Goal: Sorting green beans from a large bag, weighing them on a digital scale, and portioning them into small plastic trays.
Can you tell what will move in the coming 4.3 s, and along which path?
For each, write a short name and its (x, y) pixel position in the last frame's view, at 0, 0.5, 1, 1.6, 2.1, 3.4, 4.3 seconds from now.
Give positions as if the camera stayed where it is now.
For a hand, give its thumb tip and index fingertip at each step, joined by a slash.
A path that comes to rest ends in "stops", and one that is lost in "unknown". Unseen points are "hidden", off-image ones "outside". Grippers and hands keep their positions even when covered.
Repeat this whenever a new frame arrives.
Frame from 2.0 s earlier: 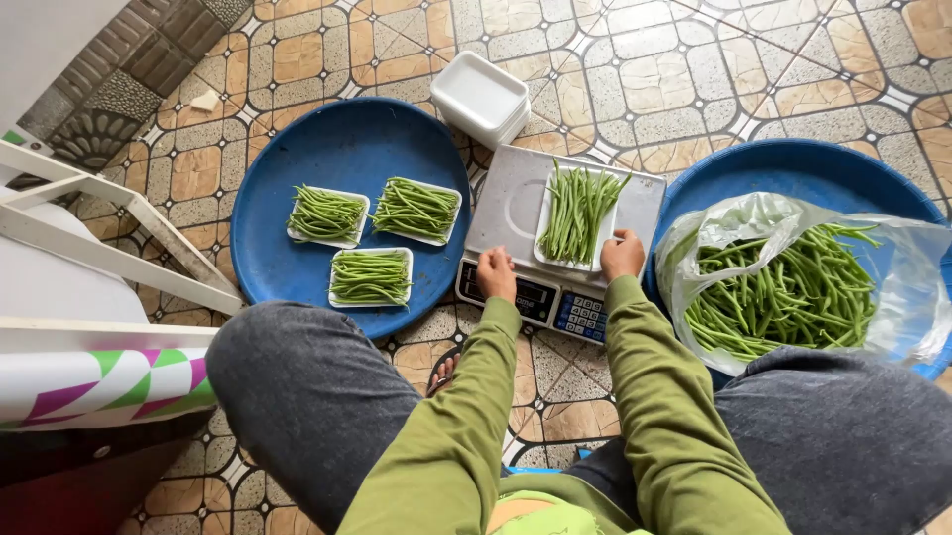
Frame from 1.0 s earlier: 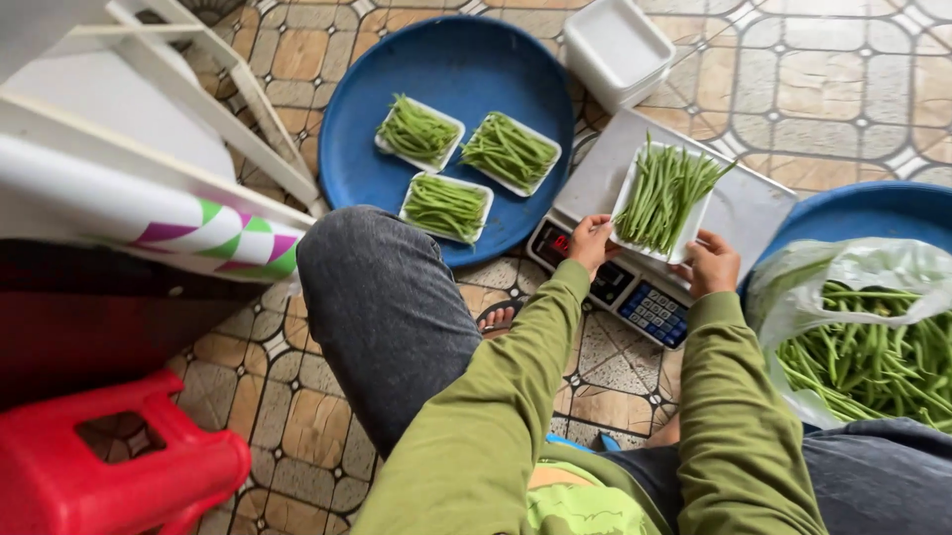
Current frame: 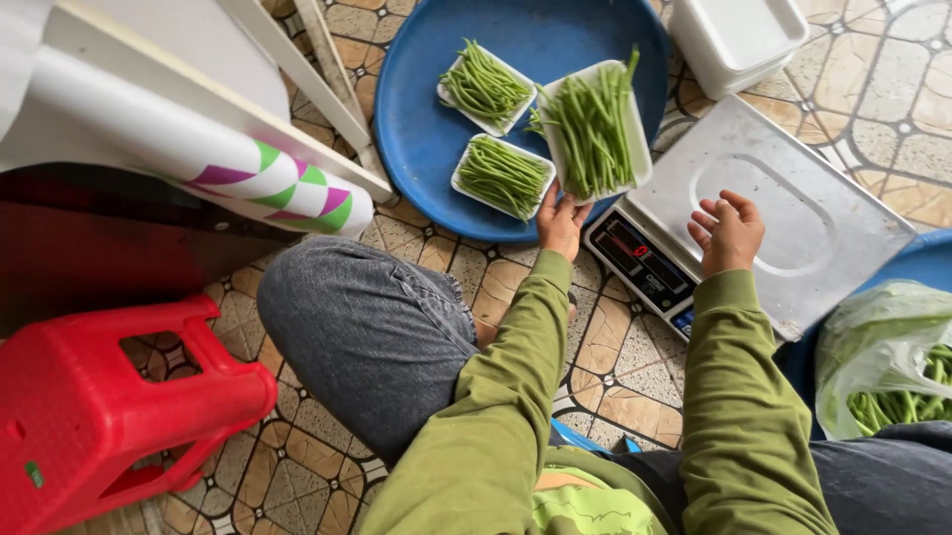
white foam tray filled with green beans: (595, 131) (546, 72) (572, 19) (566, 27) (580, 21) (570, 31) (569, 21)
left hand: (568, 189)/(555, 170) (539, 126)/(525, 113) (564, 62)/(549, 52) (565, 74)/(550, 67) (582, 62)/(569, 66) (532, 62)/(545, 80) (612, 21)/(612, 28)
right hand: (721, 201)/(725, 193) (739, 216)/(740, 205) (793, 205)/(792, 197) (811, 210)/(812, 201) (824, 211)/(826, 202) (769, 247)/(768, 233) (749, 248)/(754, 238)

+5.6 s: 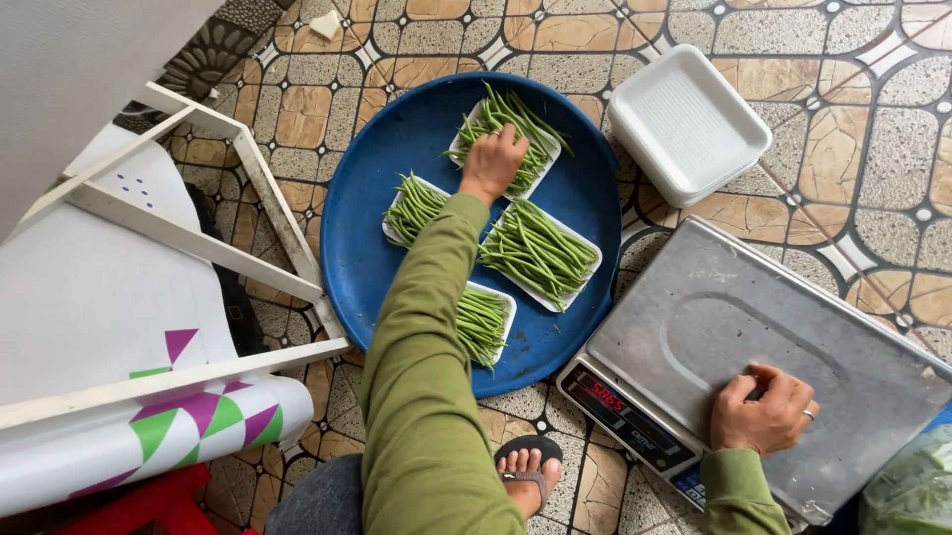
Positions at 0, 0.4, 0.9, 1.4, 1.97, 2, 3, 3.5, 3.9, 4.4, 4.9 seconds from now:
single green bean: hidden hidden hidden hidden (521, 103) (521, 103) (548, 111) (516, 79) (504, 136) hidden hidden
left hand: (511, 142)/(515, 148) (538, 141)/(544, 137) (548, 126)/(554, 132) (537, 139)/(540, 140) (538, 148)/(537, 149) (540, 147)/(543, 152) (575, 129)/(572, 127) (534, 118)/(540, 122) (529, 152)/(533, 151) (645, 120)/(604, 125) (638, 125)/(620, 126)

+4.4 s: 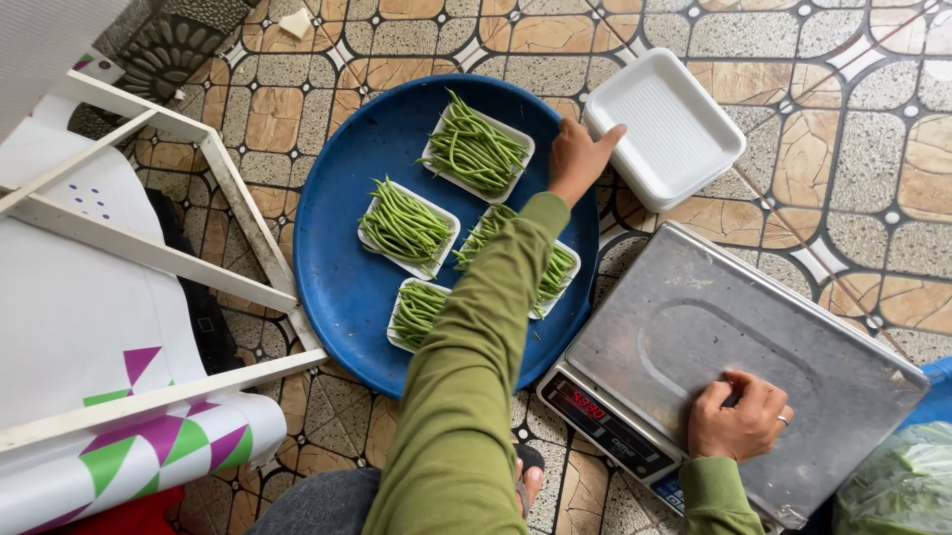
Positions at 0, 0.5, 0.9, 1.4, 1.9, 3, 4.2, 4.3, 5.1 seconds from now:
white foam tray: (665, 123) (663, 121) (683, 125) (725, 325) (750, 374) stops
clear plastic bag of green beans: (900, 483) (900, 483) (900, 483) (900, 483) (900, 483) (900, 483) outside outside outside
left hand: (624, 127)/(583, 130) (618, 131)/(599, 132) (645, 121)/(631, 118) (692, 292)/(687, 278) outside unknown
right hand: (729, 390)/(730, 376) (725, 381)/(727, 371) (720, 369)/(726, 367) (793, 386)/(795, 376) (881, 464)/(869, 482) outside (823, 490)/(890, 498) (821, 487)/(885, 510) outside

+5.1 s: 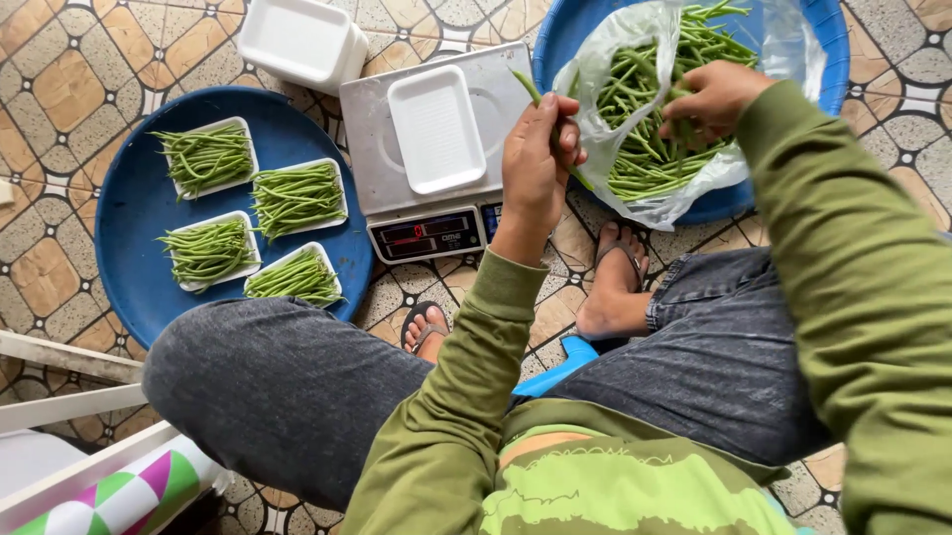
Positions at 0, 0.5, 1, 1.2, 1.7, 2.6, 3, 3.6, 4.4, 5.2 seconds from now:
handful of green beans: (553, 129) (787, 53) (625, 130) (602, 134) (583, 144) (602, 131) (623, 126) (607, 114) (606, 134) (574, 142)
left hand: (548, 100)/(575, 111) (586, 105)/(605, 120) (613, 111)/(636, 92) (573, 98)/(603, 100) (523, 93)/(551, 100) (549, 93)/(576, 110) (623, 130)/(621, 139) (626, 130)/(628, 137) (641, 144)/(649, 161) (601, 137)/(614, 158)
right hand: (664, 113)/(668, 118) (785, 55)/(785, 58) (638, 152)/(609, 127) (613, 154)/(592, 133) (621, 157)/(604, 156) (651, 127)/(622, 119) (670, 102)/(657, 87) (694, 113)/(674, 63) (779, 34)/(777, 75) (750, 76)/(749, 37)

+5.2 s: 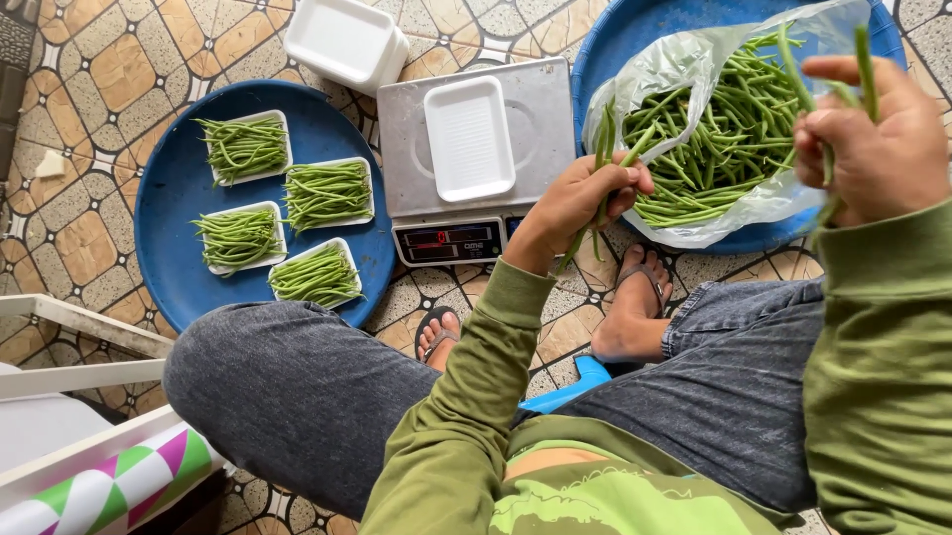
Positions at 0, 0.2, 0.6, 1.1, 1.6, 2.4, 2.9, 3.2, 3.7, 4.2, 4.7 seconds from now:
handful of green beans: (610, 171) (679, 168) (666, 179) (690, 162) (656, 187) (648, 194) (652, 201) (672, 175) (744, 153) (732, 151) (645, 161)
left hand: (639, 170)/(650, 192) (649, 180)/(662, 198) (655, 187)/(665, 209) (611, 126)/(670, 151) (616, 133)/(650, 136) (656, 153)/(653, 130) (608, 138)/(617, 102) (662, 166)/(672, 141) (584, 161)/(624, 158) (610, 170)/(640, 166) (674, 170)/(667, 164)
right hand: (802, 120)/(805, 80) (730, 156)/(709, 126) (667, 154)/(657, 159) (732, 112)/(743, 140) (639, 176)/(646, 169) (640, 169)/(634, 178) (640, 167)/(625, 175) (674, 140)/(651, 140) (768, 94)/(750, 107) (711, 119)/(707, 124) (619, 202)/(630, 174)

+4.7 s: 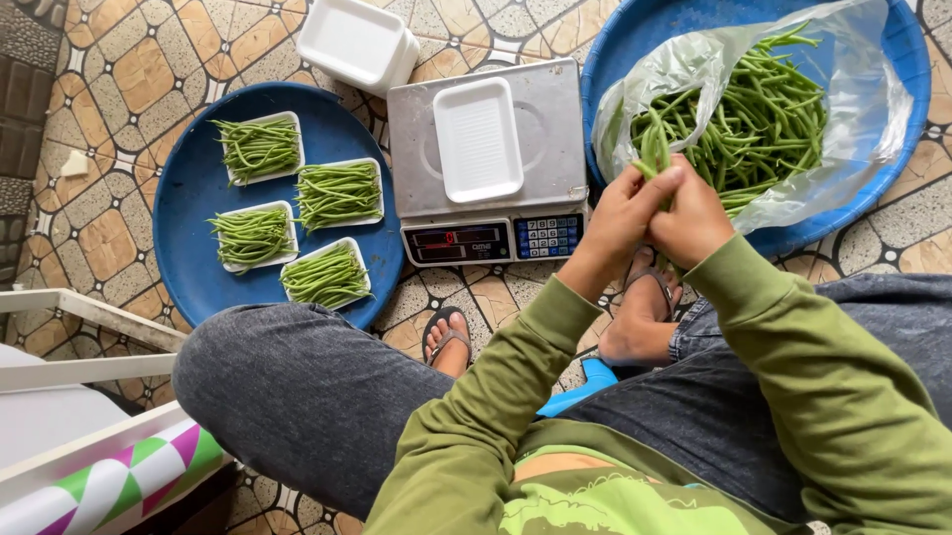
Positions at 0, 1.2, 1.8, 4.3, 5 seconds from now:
handful of green beans: (656, 160) (554, 172) (482, 133) (520, 120) (520, 120)
clear plastic bag of green beans: (747, 119) (747, 119) (747, 119) (742, 127) (713, 141)
left hand: (686, 170)/(679, 164) (510, 138)/(531, 136) (497, 138)/(489, 138) (635, 123)/(656, 116) (660, 138)/(678, 80)
right hand: (629, 202)/(641, 174) (612, 207)/(615, 200) (663, 172)/(664, 163) outside outside

